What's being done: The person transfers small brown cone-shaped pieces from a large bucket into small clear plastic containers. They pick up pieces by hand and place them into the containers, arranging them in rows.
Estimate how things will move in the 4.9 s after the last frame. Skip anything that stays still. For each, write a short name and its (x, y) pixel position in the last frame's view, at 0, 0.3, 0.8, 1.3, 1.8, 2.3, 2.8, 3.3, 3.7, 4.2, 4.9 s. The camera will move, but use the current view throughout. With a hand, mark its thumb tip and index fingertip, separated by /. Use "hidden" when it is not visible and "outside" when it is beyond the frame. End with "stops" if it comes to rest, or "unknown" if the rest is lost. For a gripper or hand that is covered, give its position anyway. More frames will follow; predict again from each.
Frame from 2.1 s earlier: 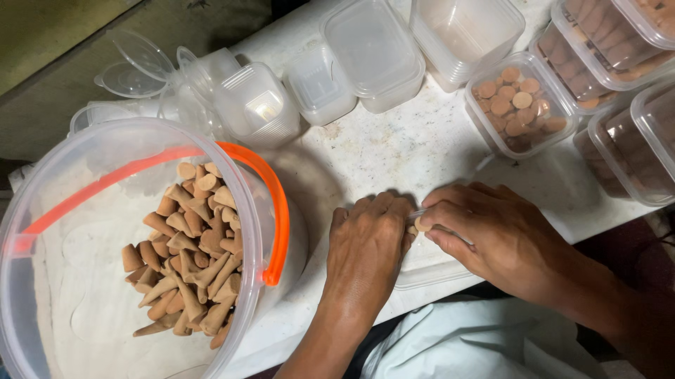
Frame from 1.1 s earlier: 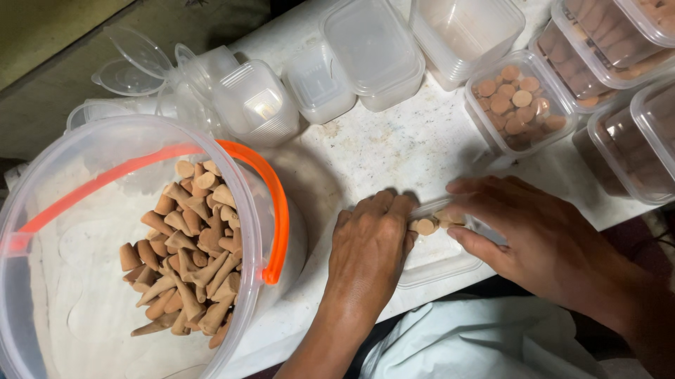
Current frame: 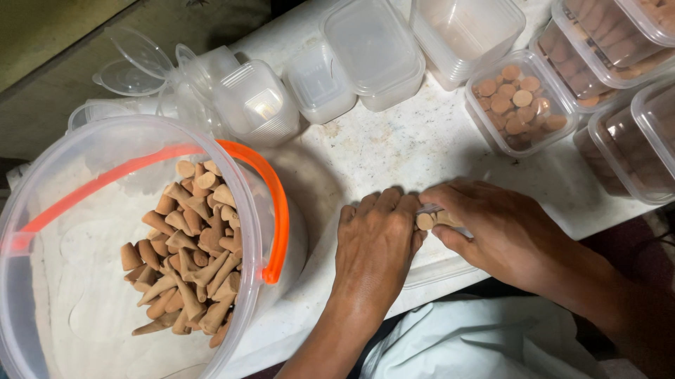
small clear rectangular plastic container: (424, 243) (425, 243) (426, 243) (425, 243) (442, 241) (444, 242) (445, 242) (442, 245) (440, 246) (427, 240) (426, 241)
left hand: (416, 233)/(414, 212) (419, 235)/(414, 214) (418, 231)/(413, 219) (424, 236)/(418, 202) (450, 237)/(453, 223) (455, 221)/(448, 220) (456, 215)/(446, 216) (453, 218)/(443, 224) (450, 220)/(447, 221) (420, 242)/(414, 191) (413, 233)/(411, 214)
right hand: (441, 235)/(425, 202) (458, 241)/(431, 203) (455, 231)/(434, 204) (450, 236)/(441, 196) (460, 245)/(454, 188) (461, 236)/(446, 190) (458, 231)/(443, 195) (454, 229)/(449, 204) (451, 229)/(449, 202) (450, 231)/(444, 186) (446, 226)/(442, 190)

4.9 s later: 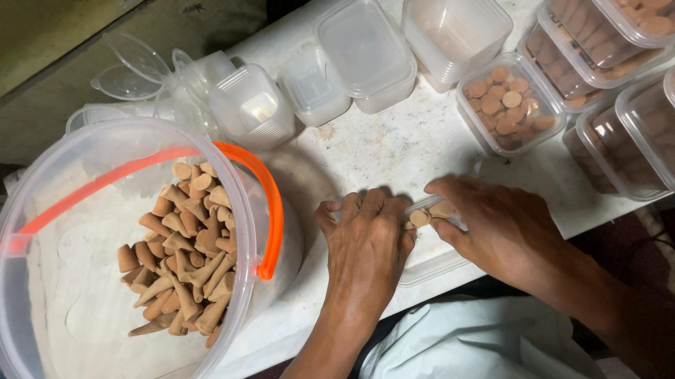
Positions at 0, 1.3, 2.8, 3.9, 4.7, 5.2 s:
small brown cone: hidden hidden (425, 226) (412, 251) (389, 240) (394, 246)
left hand: (407, 232)/(405, 214) (69, 276)/(101, 249) (363, 319)/(352, 304) (403, 263)/(402, 226) (383, 259)/(376, 209) (380, 248)/(379, 205)
right hand: (440, 225)/(436, 190) (151, 290)/(187, 299) (471, 218)/(440, 209) (416, 278)/(393, 249) (396, 241)/(386, 227) (404, 246)/(405, 240)

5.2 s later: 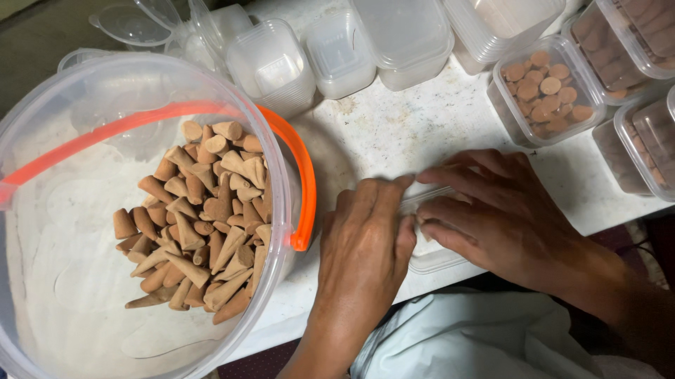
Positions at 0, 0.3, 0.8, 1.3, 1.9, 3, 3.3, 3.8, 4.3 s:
small brown cone: (424, 221) (427, 225) (422, 225) (418, 224) (442, 222) hidden hidden hidden hidden
left hand: (408, 222)/(411, 178) (395, 217)/(404, 182) (395, 216)/(401, 189) (399, 216)/(404, 191) (425, 229)/(434, 214) (396, 222)/(404, 184) (402, 224)/(410, 186) (415, 232)/(421, 186) (9, 317)/(61, 221)
right hand: (430, 223)/(433, 217) (450, 213)/(445, 201) (488, 238)/(463, 245) (466, 234)/(458, 248) (460, 240)/(438, 224) (429, 212)/(421, 214) (441, 221)/(425, 213) (440, 236)/(426, 207) (206, 291)/(214, 260)

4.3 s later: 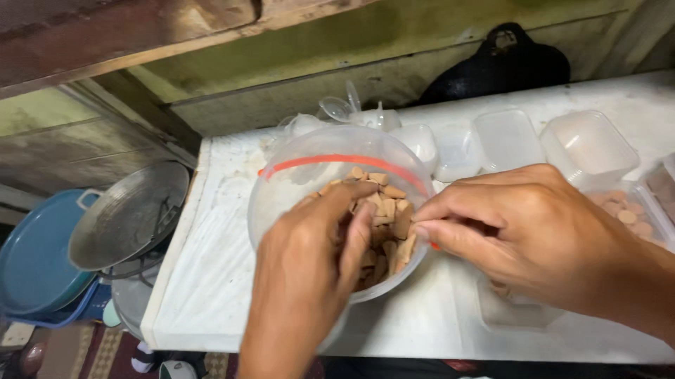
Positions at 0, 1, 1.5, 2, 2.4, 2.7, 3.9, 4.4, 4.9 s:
small clear rectangular plastic container: (522, 300) (522, 300) (522, 300) (524, 305) (522, 307) (518, 310) (518, 310) (507, 314) (508, 313)
small brown cone: hidden hidden (527, 245) (585, 298) (589, 303) (597, 307) (508, 286) (511, 283) (513, 280)
left hand: (371, 209)/(379, 186) (294, 217)/(305, 211) (499, 307)/(506, 301) (509, 295)/(510, 300) (518, 292)/(512, 302) (537, 313)/(524, 302) (490, 273)/(501, 241) (487, 283)/(505, 248) (497, 296)/(507, 248)
right hand: (423, 234)/(420, 226) (339, 230)/(345, 244) (529, 242)/(520, 238) (604, 302)/(599, 288) (609, 307)/(607, 296) (627, 307)/(617, 297) (519, 297)/(510, 281) (511, 289)/(519, 289) (528, 284)/(520, 278)

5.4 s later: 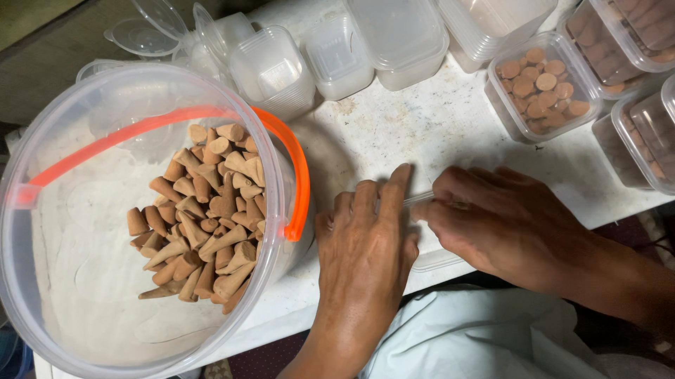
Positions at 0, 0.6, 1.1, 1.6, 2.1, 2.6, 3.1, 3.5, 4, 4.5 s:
left hand: (407, 239)/(405, 166) (401, 218)/(407, 192) (401, 216)/(401, 201) (406, 217)/(403, 178) (405, 224)/(389, 213) (410, 228)/(411, 221) (407, 222)/(412, 224) (423, 213)/(411, 224) (409, 216)/(413, 217) (405, 219)/(413, 205)
right hand: (445, 218)/(417, 214) (444, 220)/(427, 181) (439, 222)/(424, 184) (423, 217)/(429, 204) (429, 225)/(422, 195) (433, 216)/(424, 191) (434, 212)/(418, 186) (437, 221)/(418, 186) (435, 215)/(420, 185) (435, 209)/(423, 186)

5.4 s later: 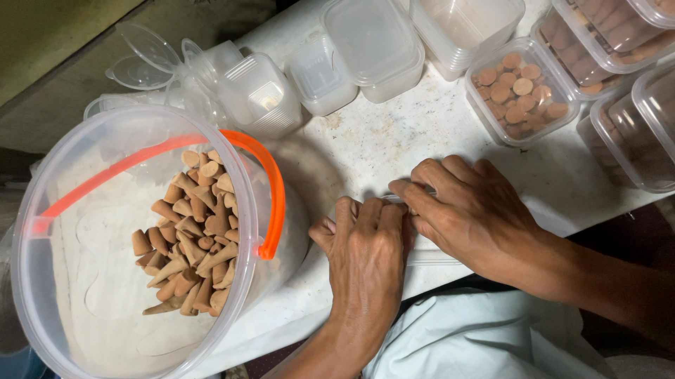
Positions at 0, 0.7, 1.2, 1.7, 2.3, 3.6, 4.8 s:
small clear rectangular plastic container: (412, 232) (415, 226) (411, 228) (408, 228) (403, 228) (395, 233) (412, 221)
small brown cone: hidden (439, 205) (439, 205) (439, 205) (419, 214) (400, 213) hidden
left hand: (398, 219)/(396, 230) (394, 221)/(396, 226) (390, 224)/(393, 219) (384, 221)/(382, 224) (385, 228)/(386, 217) (379, 227)/(390, 212) (381, 217)/(362, 179)
right hand: (419, 219)/(398, 191) (462, 217)/(452, 178) (447, 205)/(441, 167) (454, 186)/(427, 180) (439, 240)/(431, 222) (393, 231)/(373, 173) (437, 231)/(431, 167)

